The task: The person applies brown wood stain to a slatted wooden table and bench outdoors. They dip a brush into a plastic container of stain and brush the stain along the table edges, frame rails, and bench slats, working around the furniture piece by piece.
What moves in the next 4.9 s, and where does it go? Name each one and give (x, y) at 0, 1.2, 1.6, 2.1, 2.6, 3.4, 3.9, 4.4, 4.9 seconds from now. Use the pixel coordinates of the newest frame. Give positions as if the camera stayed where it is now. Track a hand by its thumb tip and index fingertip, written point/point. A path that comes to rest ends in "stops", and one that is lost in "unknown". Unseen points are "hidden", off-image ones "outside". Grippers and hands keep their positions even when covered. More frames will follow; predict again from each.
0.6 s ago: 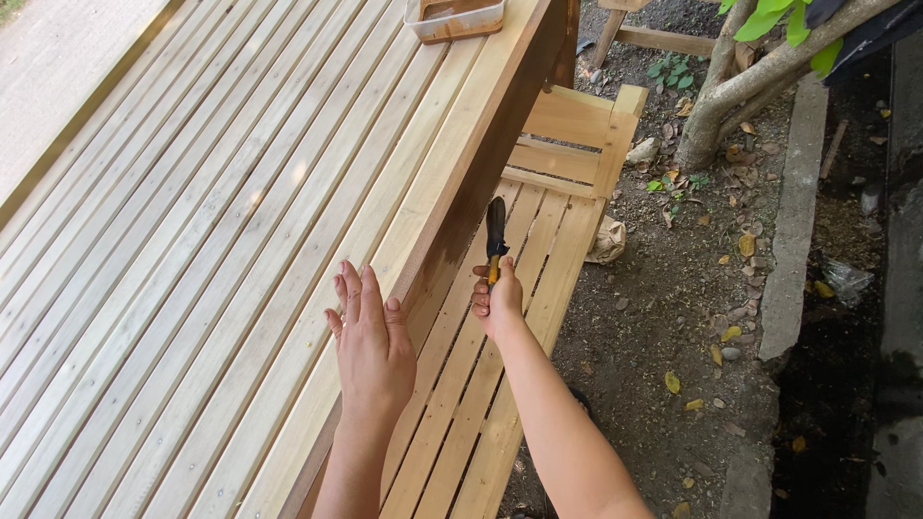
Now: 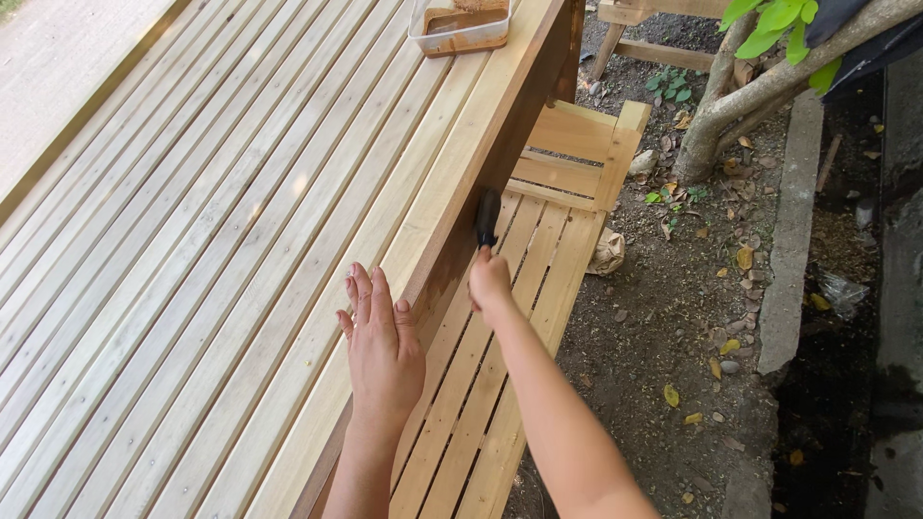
cloth-wrapped black brush with wooden handle: (487, 228) (479, 273) (465, 288) (429, 354) (516, 168) (493, 183) (437, 283) (472, 63) outside
left hand: (399, 302)/(374, 271) (420, 290)/(394, 258) (424, 296)/(397, 262) (396, 300)/(372, 268) (428, 245)/(402, 219) (385, 248)/(351, 228) (350, 302)/(312, 288) (378, 199)/(326, 186) (393, 76)/(331, 62)
right hand: (482, 240)/(476, 269) (476, 287)/(468, 319) (464, 298)/(456, 332) (428, 374)/(419, 403) (514, 181)/(510, 210) (498, 196)/(499, 228) (452, 292)/(476, 319) (512, 75)/(519, 68) outside

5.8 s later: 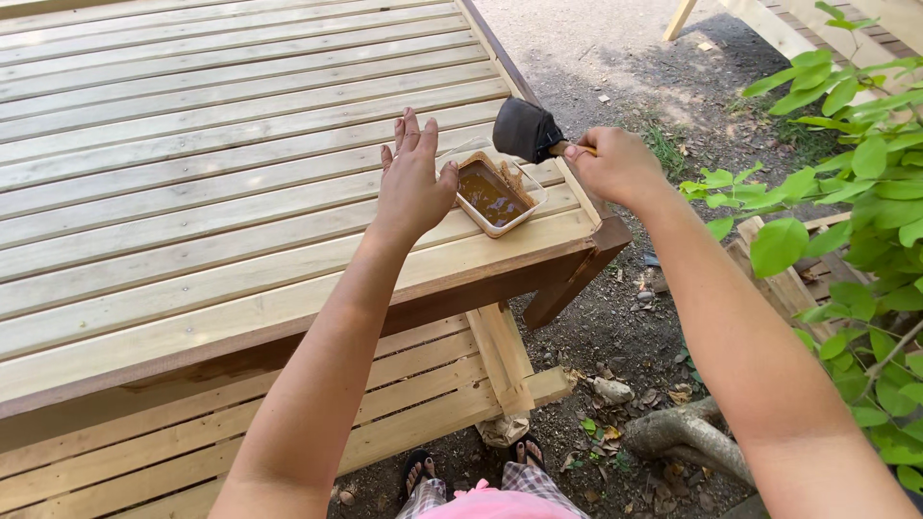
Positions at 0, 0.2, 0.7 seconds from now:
cloth-wrapped black brush with wooden handle: (539, 138) (506, 176) (466, 181)
left hand: (454, 166)/(430, 119) (434, 167)/(406, 126) (387, 209)/(346, 178)
right hand: (567, 153)/(580, 153) (531, 171)/(544, 177) (490, 182)/(504, 181)

